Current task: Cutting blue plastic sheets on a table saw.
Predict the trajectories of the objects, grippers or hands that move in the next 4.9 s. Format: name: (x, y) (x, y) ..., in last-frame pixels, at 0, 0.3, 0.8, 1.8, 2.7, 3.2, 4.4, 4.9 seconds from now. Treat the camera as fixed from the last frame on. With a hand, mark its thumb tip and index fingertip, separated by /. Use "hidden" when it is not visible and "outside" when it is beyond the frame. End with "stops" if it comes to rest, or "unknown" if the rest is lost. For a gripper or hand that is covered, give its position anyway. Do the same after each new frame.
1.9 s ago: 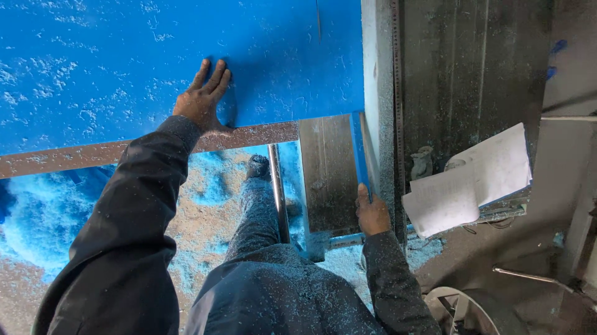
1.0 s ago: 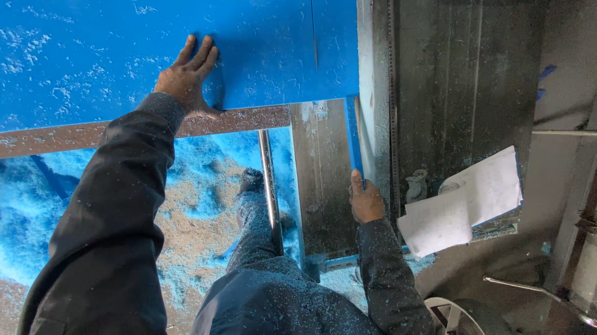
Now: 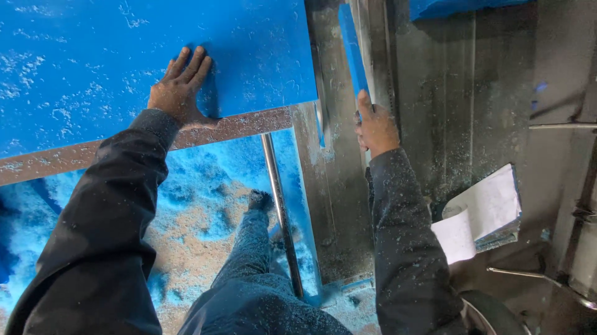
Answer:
large blue plastic sheet: (154, 63) (145, 51) (88, 23) (102, 54) (99, 65) (91, 111) (104, 160) (120, 157)
blue plastic push stick: (354, 56) (355, 136) (293, 173) (217, 111) (184, 134) (186, 182) (216, 221) (232, 219)
left hand: (218, 129)/(210, 61) (213, 126)/(205, 55) (232, 105)/(225, 53) outside outside (121, 40)/outside outside outside
right hand: (363, 96)/(360, 124) (360, 178)/(348, 195) (284, 213)/(281, 223) (211, 151)/(237, 151) (181, 174)/(209, 174) (182, 224)/(204, 216) (213, 259)/(240, 254) (226, 257)/(257, 252)

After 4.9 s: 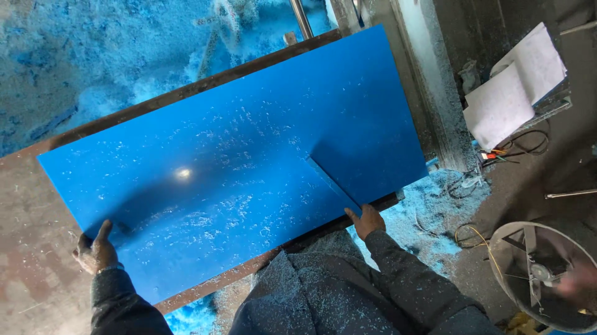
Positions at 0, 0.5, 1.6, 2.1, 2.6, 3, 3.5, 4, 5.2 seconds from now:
large blue plastic sheet: (241, 163) (251, 154) (269, 143) (287, 143) (296, 143) (287, 147) (281, 155) (286, 155) (291, 152)
blue plastic push stick: (334, 184) (343, 178) (367, 192) (432, 196) (440, 194) (441, 196) (448, 200) (456, 191) (460, 183)
left hand: (109, 223)/(94, 228) (115, 216)/(99, 221) (293, 215)/(275, 182) (350, 205)/(342, 164) (350, 212)/(346, 167) (350, 209)/(348, 167) (344, 219)/(331, 181) (353, 215)/(342, 173) (354, 208)/(344, 170)
right hand: (346, 212)/(364, 203) (351, 204)/(370, 198) (377, 219)/(372, 228) (446, 223)/(438, 236) (454, 217)/(448, 232) (455, 220)/(449, 236) (465, 222)/(461, 239) (474, 213)/(470, 231) (479, 204)/(476, 221)

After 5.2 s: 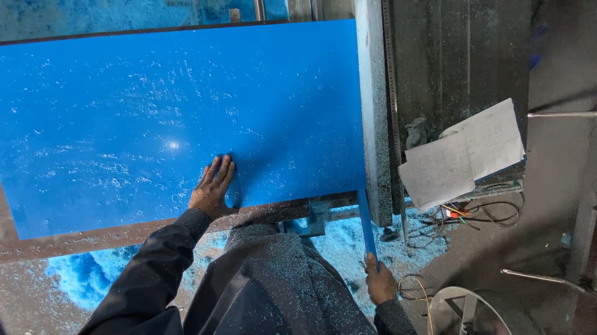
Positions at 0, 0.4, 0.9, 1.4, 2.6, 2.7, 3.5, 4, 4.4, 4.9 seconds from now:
large blue plastic sheet: (177, 126) (181, 121) (177, 111) (177, 95) (180, 81) (179, 80) (186, 66) (189, 58) (189, 45) (190, 39)
blue plastic push stick: (367, 225) (365, 223) (364, 213) (362, 199) (362, 169) (362, 167) (361, 145) (360, 131) (358, 114) (356, 100)
left hand: (238, 210)/(233, 165) (236, 209)/(232, 161) (233, 201)/(229, 151) (231, 190)/(226, 137) (226, 167)/(219, 110) (226, 166)/(219, 109) (225, 144)/(215, 85) (223, 133)/(212, 72) (218, 116)/(207, 55) (216, 105)/(204, 41)
right hand: (372, 254)/(368, 272) (369, 251)/(367, 269) (367, 241)/(364, 260) (364, 228)/(361, 246) (364, 198)/(366, 221) (365, 196)/(366, 217) (364, 170)/(366, 190) (364, 157)/(364, 180) (362, 140)/(364, 165) (359, 125)/(362, 150)

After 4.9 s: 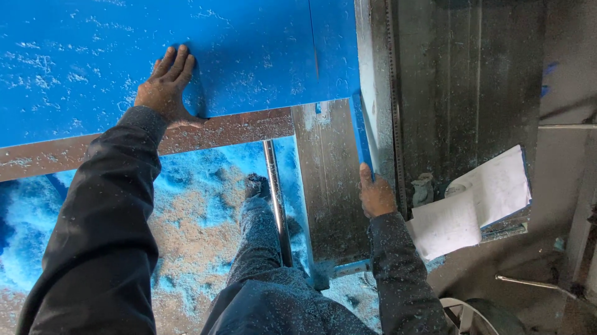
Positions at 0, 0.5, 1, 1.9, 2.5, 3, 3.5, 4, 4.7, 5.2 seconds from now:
large blue plastic sheet: (173, 58) (163, 53) (139, 37) outside (153, 21) (150, 2) (162, 39) (154, 104) (170, 147) (190, 175)
blue plastic push stick: (361, 135) (363, 109) (361, 49) (232, 93) (233, 106) (227, 112) (247, 140) (255, 171) (268, 207) (272, 233)
narrow blue plastic strip: (336, 48) (337, 37) outside outside hidden hidden hidden hidden hidden hidden
left hand: (203, 130)/(191, 57) (201, 115)/(186, 41) (196, 121)/(180, 44) (156, 102)/(160, 96) outside outside outside (182, 17)/outside (201, 96)/(181, 55) (55, 164)/(16, 154)
right hand: (362, 165)/(363, 189) (366, 143)/(367, 169) (367, 95)/(363, 126) (227, 128)/(232, 141) (204, 131)/(227, 134) (192, 137)/(217, 143) (227, 174)/(257, 173) (252, 205)/(282, 196) (261, 242)/(292, 236) (264, 263)/(295, 258)

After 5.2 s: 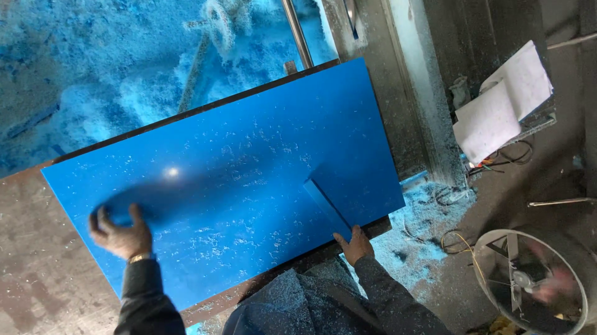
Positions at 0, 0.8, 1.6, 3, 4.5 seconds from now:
large blue plastic sheet: (238, 186) (260, 169) (267, 161) (297, 155) (295, 157)
blue plastic push stick: (328, 208) (345, 197) (348, 187) (402, 210) (440, 213)
left hand: (134, 207)/(101, 209) (121, 189)/(99, 192) (130, 180)/(106, 183) (319, 221)/(307, 185) (337, 236)/(326, 191)
right hand: (334, 235)/(358, 223) (351, 225)/(373, 215) (355, 213)/(376, 205) (403, 242)/(409, 241) (456, 238)/(450, 255)

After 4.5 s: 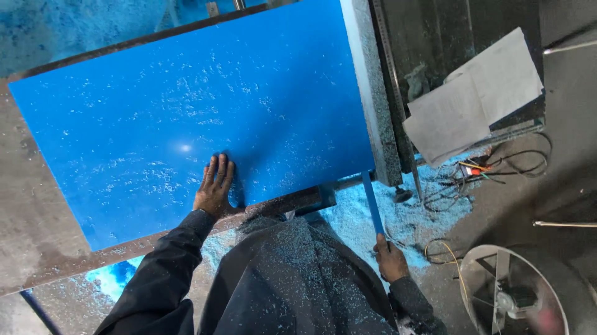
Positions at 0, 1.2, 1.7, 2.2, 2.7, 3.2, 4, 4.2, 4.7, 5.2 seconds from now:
large blue plastic sheet: (201, 121) (200, 123) (196, 119) (188, 111) (180, 101) (177, 95) (180, 89) (176, 87) (176, 84) (183, 76)
blue plastic push stick: (373, 207) (375, 204) (374, 198) (372, 187) (371, 177) (368, 167) (367, 149) (366, 145) (364, 131) (359, 112)
left hand: (244, 212)/(231, 163) (245, 211)/(231, 161) (243, 208)/(229, 157) (240, 199)/(225, 148) (238, 191)/(220, 139) (233, 184)/(215, 130) (227, 172)/(207, 114) (226, 168)/(206, 111) (224, 160)/(202, 99) (222, 141)/(197, 82)
right hand: (380, 236)/(376, 253) (382, 232)/(382, 250) (381, 228)/(381, 246) (379, 215)/(378, 235) (376, 205)/(377, 225) (373, 193)/(376, 215) (372, 176)/(387, 182) (373, 171)/(379, 193) (370, 157)/(376, 173) (366, 138)/(374, 160)

